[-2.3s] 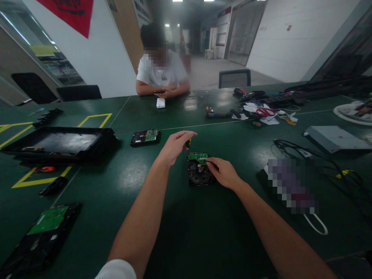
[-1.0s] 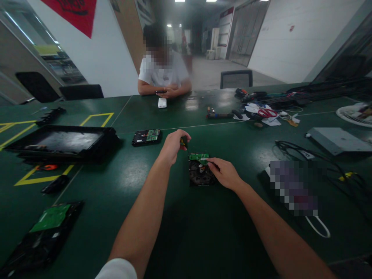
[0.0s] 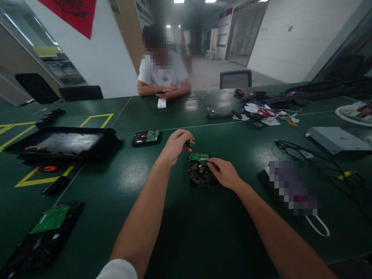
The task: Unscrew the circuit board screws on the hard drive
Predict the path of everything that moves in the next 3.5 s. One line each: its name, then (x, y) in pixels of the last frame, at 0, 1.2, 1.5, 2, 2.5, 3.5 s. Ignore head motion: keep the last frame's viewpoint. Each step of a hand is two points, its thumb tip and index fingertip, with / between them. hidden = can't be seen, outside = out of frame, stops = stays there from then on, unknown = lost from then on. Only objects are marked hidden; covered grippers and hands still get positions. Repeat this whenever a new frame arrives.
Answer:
right hand: (210, 164)/(205, 160) (210, 164)/(205, 160) (210, 164)/(205, 160) (209, 164)/(205, 160) (210, 163)/(206, 161) (229, 177)/(227, 176)

